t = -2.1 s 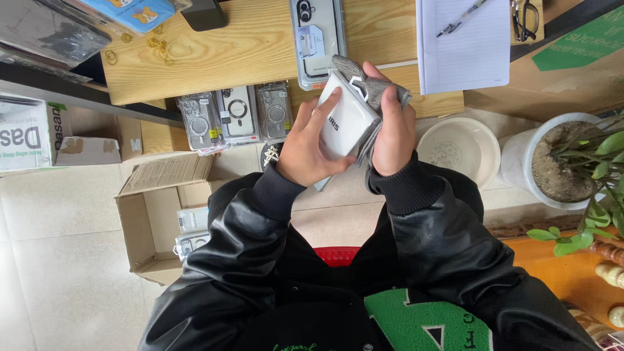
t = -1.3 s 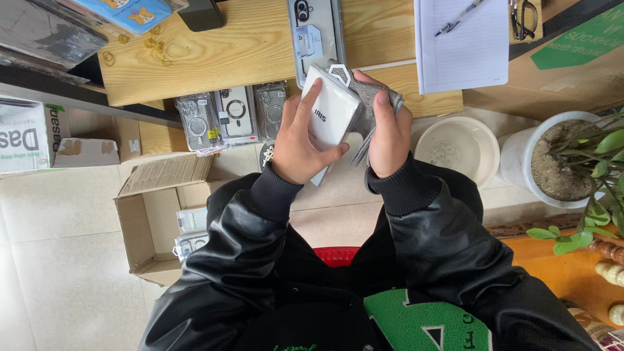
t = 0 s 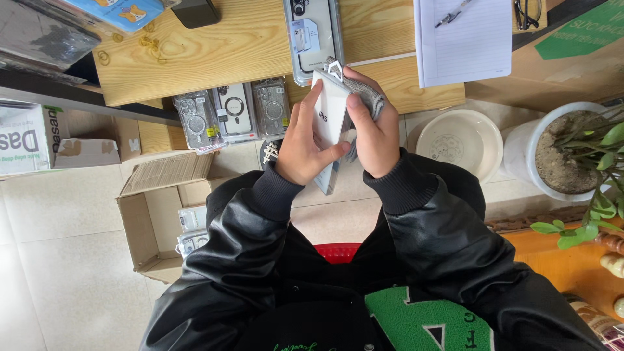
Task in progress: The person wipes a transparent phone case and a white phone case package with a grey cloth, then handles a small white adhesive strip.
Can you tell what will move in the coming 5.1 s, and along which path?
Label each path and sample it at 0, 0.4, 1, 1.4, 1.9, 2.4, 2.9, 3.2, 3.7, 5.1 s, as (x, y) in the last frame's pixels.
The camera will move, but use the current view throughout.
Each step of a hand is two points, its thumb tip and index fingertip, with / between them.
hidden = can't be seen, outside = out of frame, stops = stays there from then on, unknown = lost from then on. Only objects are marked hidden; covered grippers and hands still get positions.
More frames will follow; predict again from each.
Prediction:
right hand: (355, 99)/(350, 73) (351, 101)/(348, 75) (350, 101)/(349, 76) (348, 101)/(348, 76) (348, 101)/(349, 76) (349, 100)/(347, 77) (349, 101)/(347, 78) (346, 101)/(347, 78) (342, 103)/(345, 79) (338, 108)/(345, 79)

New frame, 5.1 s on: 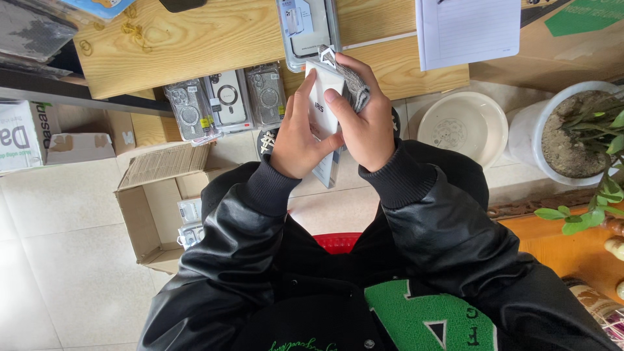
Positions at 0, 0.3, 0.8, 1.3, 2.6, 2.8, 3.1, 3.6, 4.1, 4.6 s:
boxed gold-trimmed phone case: (324, 112) (324, 112) (327, 109) (314, 99) (314, 134) (327, 142) (301, 139) (246, 96) (280, 112) (305, 139)
grey cloth: (355, 88) (355, 87) (363, 84) (357, 91) (330, 79) (338, 83) (323, 84) (271, 141) (345, 91) (314, 82)
left hand: (348, 139)/(311, 77) (348, 140)/(311, 77) (350, 143)/(311, 75) (337, 135)/(299, 67) (321, 138)/(335, 87) (330, 150)/(348, 130) (295, 125)/(323, 92) (204, 100)/(251, 63) (277, 109)/(280, 90) (312, 121)/(327, 114)
right hand: (332, 97)/(338, 64) (332, 96)/(338, 64) (356, 85)/(347, 56) (366, 87)/(344, 68) (339, 132)/(321, 79) (338, 133)/(332, 74) (307, 156)/(296, 100) (273, 214)/(241, 176) (383, 93)/(349, 60) (307, 153)/(293, 101)

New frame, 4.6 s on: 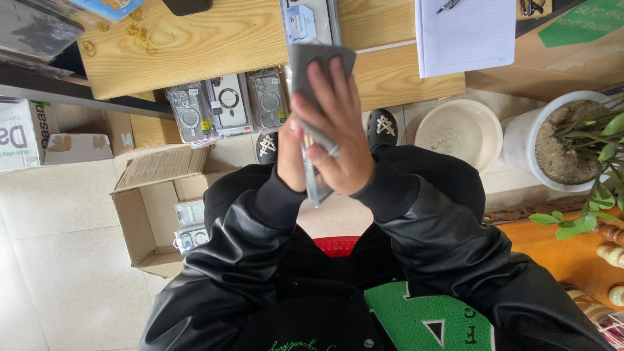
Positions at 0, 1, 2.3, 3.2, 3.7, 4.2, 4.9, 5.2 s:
boxed gold-trimmed phone case: (308, 141) (210, 97) (309, 121) (224, 88) (311, 119) (315, 125) (268, 101) (256, 96)
grey cloth: (320, 86) (266, 164) (348, 96) (327, 131) (358, 97) (358, 96) (324, 117) (323, 125)
left hand: (315, 124)/(330, 117) (163, 97)/(189, 60) (278, 114)/(259, 66) (168, 100)/(160, 83) (271, 101)/(264, 71) (276, 105)/(270, 74) (216, 98)/(209, 74) (202, 84)/(213, 57)
right hand: (311, 155)/(299, 104) (287, 210)/(257, 186) (342, 124)/(348, 65) (344, 121)/(311, 113) (361, 118)/(345, 74) (362, 116)/(350, 68) (327, 129)/(304, 102) (323, 131)/(298, 107)

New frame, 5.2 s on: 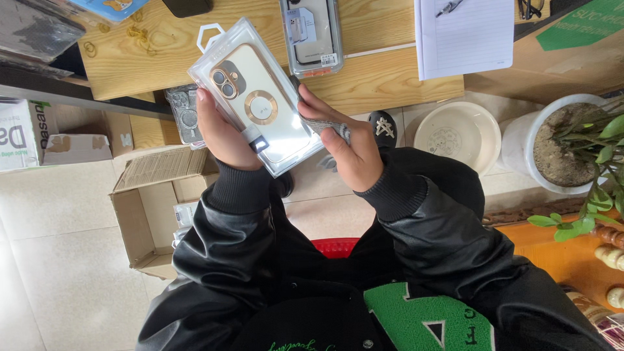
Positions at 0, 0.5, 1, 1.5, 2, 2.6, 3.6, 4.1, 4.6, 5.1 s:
boxed gold-trimmed phone case: (256, 98) (258, 100) (233, 99) (207, 98) (212, 99) (254, 111) (257, 98) (265, 98) (265, 96) (269, 95)
grey cloth: (324, 127) (326, 126) (317, 129) (315, 138) (305, 158) (323, 146) (321, 143) (323, 142) (321, 143) (318, 147)
left hand: (203, 85)/(214, 59) (194, 102)/(233, 64) (175, 108)/(221, 56) (155, 126)/(175, 68) (172, 130)/(179, 76) (252, 149)/(220, 93) (287, 135)/(207, 76) (292, 138)/(224, 66) (292, 132)/(230, 69) (289, 124)/(241, 70)
right hand: (323, 132)/(299, 109) (326, 129)/(301, 106) (319, 134)/(298, 114) (309, 142)/(292, 121) (319, 135)/(290, 131) (333, 115)/(308, 108) (339, 112)/(309, 111) (338, 111)/(308, 111) (335, 112)/(306, 112) (327, 117)/(302, 121)

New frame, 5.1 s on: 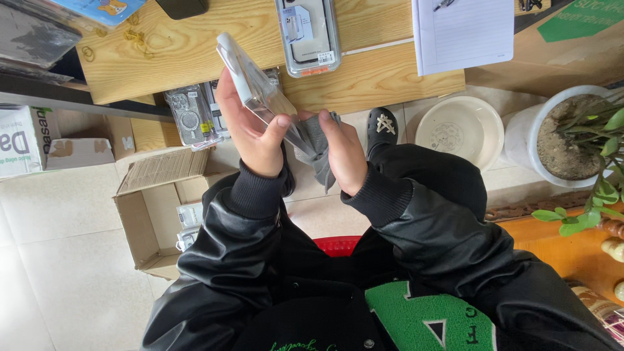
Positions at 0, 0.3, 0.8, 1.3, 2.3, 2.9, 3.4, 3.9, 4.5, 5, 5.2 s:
left hand: (284, 124)/(235, 71) (287, 123)/(236, 71) (288, 123)/(242, 70) (277, 135)/(235, 76) (286, 132)/(231, 78) (283, 131)/(234, 77) (283, 124)/(237, 76) (283, 121)/(247, 74) (276, 127)/(244, 77) (261, 142)/(226, 83) (278, 154)/(225, 90)
right hand: (322, 116)/(298, 121) (319, 117)/(296, 125) (315, 119)/(291, 125) (325, 114)/(301, 118) (325, 113)/(299, 113) (328, 112)/(303, 113) (322, 114)/(297, 122) (312, 120)/(292, 121) (319, 117)/(297, 121) (338, 106)/(305, 109) (335, 109)/(304, 110)

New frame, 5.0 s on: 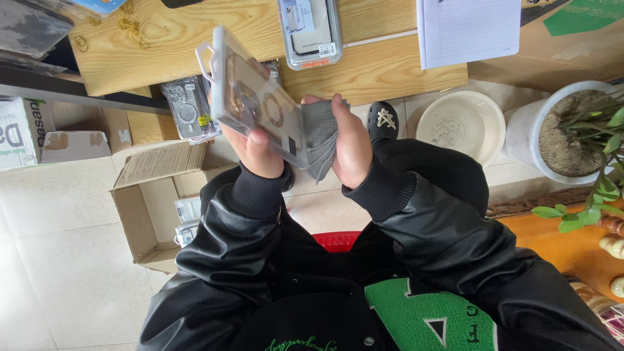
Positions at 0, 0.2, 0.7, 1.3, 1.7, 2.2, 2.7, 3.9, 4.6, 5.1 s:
boxed gold-trimmed phone case: (257, 99) (258, 100) (242, 86) (217, 91) (218, 97) (226, 98) (242, 97) (255, 93) stops
grey cloth: (320, 137) (317, 139) (310, 144) (307, 143) (313, 135) (320, 131) (324, 132) (319, 139) stops
left hand: (260, 137)/(223, 75) (278, 150)/(223, 83) (281, 133)/(215, 80) (276, 121)/(179, 93) (274, 123)/(169, 107) (278, 132)/(169, 110) (278, 133)/(191, 87) (274, 131)/(225, 71) (275, 131)/(228, 73) (268, 129)/(224, 73)

